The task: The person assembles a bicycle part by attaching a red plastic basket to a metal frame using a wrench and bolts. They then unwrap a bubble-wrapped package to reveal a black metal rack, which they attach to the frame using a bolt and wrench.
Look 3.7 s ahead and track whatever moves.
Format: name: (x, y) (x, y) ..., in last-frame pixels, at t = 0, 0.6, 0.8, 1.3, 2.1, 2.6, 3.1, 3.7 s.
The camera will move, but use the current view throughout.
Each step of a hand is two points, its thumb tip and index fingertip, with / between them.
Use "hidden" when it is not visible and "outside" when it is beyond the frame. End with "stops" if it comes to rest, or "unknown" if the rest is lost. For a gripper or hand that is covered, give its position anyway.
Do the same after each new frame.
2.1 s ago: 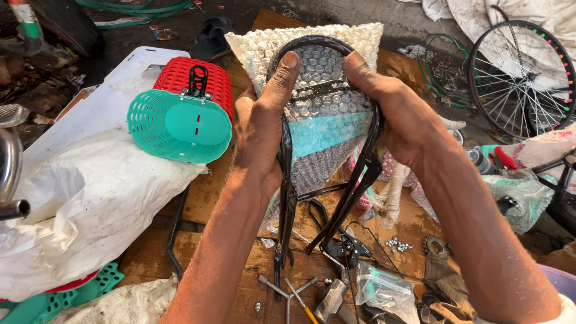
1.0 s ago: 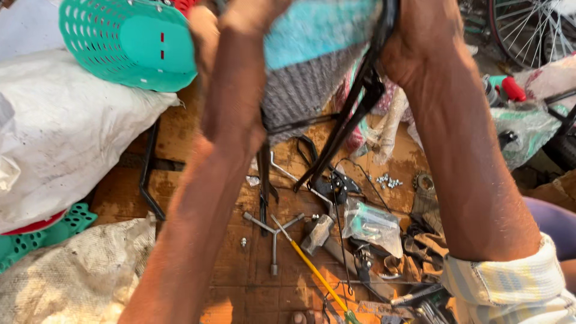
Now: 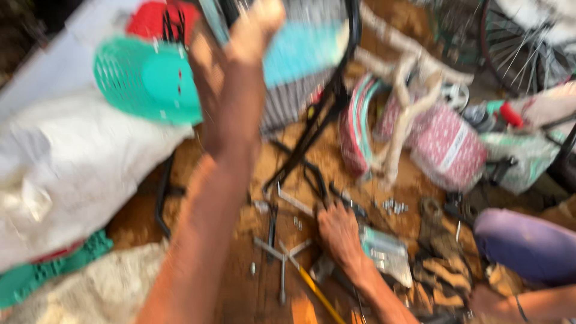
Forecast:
black metal rack with bubble-wrapped seat pad: (297, 54) (291, 34) (300, 35) (312, 36) (339, 26) (334, 21) (327, 9) (331, 6)
silver ring wrench: (299, 203) (334, 197) (474, 77) outside outside (379, 27) (351, 35) hidden
left hand: (265, 11)/outside (278, 25)/(223, 9) (288, 21)/(254, 1) (297, 24)/(239, 5) outside outside outside outside
right hand: (323, 224)/(322, 206) (357, 226)/(351, 210) (449, 172)/(442, 143) outside outside (369, 105)/(359, 105) (325, 102)/(326, 104) (463, 115)/(436, 112)

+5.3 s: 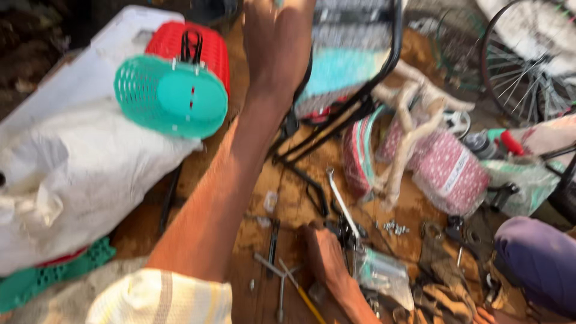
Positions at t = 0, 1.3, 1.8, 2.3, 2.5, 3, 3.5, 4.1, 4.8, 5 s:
black metal rack with bubble-wrapped seat pad: (342, 50) (333, 69) (332, 67) (333, 68) (329, 71) (326, 68) (318, 65) (316, 63) (315, 64) (333, 51)
small silver nut: hidden (322, 19) (319, 20) (323, 17) (325, 18) (320, 21) (315, 17) (305, 15) (311, 18) (313, 19)
right hand: (304, 240)/(303, 237) (331, 38)/(332, 23) (323, 40)/(325, 12) (324, 35)/(332, 15) (324, 41)/(337, 17) (325, 40)/(335, 26) (320, 41)/(327, 27) (312, 31)/(327, 35) (309, 27)/(314, 20) (396, 64)/(384, 67)

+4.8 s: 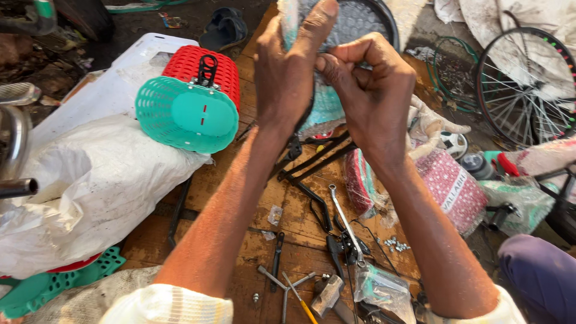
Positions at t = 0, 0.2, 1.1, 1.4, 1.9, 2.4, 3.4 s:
black metal rack with bubble-wrapped seat pad: (326, 90) (342, 80) (340, 78) (338, 79) (343, 81) (346, 84) (338, 84)
small silver nut: hidden hidden (389, 41) (368, 51) (374, 55) (375, 58) (367, 59)
left hand: (325, 13)/(316, 32) (327, 8)/(316, 19) (321, 20)/(316, 16) (324, 22)/(320, 14) (330, 25)/(322, 24) (333, 29)/(324, 29) (324, 25)/(312, 36)
right hand: (323, 59)/(326, 53) (399, 91)/(389, 93) (388, 51)/(385, 36) (369, 59)/(373, 46) (375, 66)/(378, 54) (382, 62)/(386, 52) (370, 62)/(373, 60)

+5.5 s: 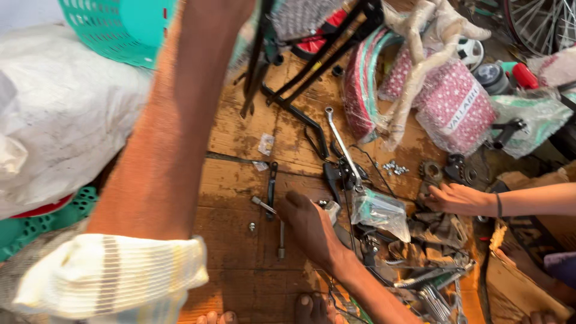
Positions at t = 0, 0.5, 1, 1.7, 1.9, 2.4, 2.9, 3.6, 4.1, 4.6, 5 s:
Y-shaped socket wrench: (282, 217) (287, 194) (405, 88) outside outside outside outside outside outside outside outside
right hand: (288, 216)/(283, 209) (290, 197)/(289, 192) (397, 98)/(379, 91) outside outside outside outside outside outside unknown

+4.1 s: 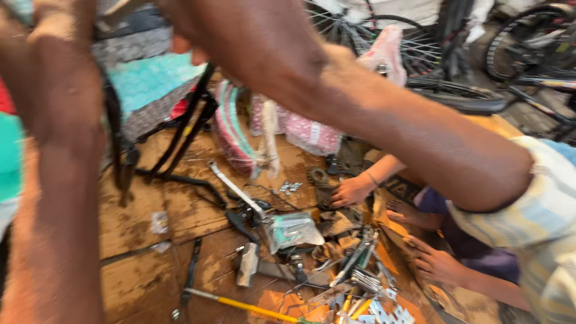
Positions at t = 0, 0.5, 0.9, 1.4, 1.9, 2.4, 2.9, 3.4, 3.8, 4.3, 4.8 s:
black metal rack with bubble-wrapped seat pad: (148, 72) (149, 64) (157, 50) (152, 71) (149, 72) (163, 62) (161, 49) (153, 53) (158, 51) (154, 49) (146, 48)
Y-shaped socket wrench: (126, 9) (140, 3) outside outside (156, 7) (169, 1) outside (186, 10) outside outside (168, 17)
left hand: (68, 14)/outside outside outside outside (85, 20)/outside outside outside outside outside outside outside

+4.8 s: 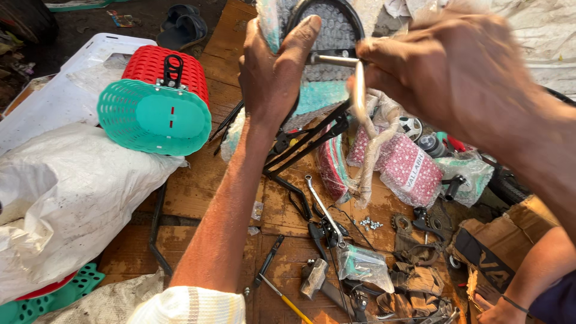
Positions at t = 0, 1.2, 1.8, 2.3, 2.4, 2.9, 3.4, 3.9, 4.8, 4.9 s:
black metal rack with bubble-wrapped seat pad: (317, 79) (325, 84) (328, 87) (335, 91) (339, 88) (328, 88) (336, 96) stops
Y-shaped socket wrench: (358, 63) (408, 50) (414, 41) (412, 54) (414, 56) (401, 43) (418, 49) (418, 59) (423, 63) (422, 68)
left hand: (311, 24)/(287, 23) (318, 33)/(291, 29) (321, 39)/(280, 30) (325, 52)/(294, 41) (324, 58)/(297, 48) (309, 52)/(291, 42) (319, 61)/(280, 36) (317, 61)/(295, 43) (322, 55)/(282, 34) (321, 59)/(296, 43)
right hand: (364, 68)/(369, 57) (419, 60)/(398, 44) (418, 34)/(405, 22) (411, 42)/(448, 20) (415, 40)/outside (405, 62)/(409, 39) (422, 29)/(442, 20) (418, 53)/(422, 48) (419, 83)/(417, 28) (411, 88)/(433, 52)

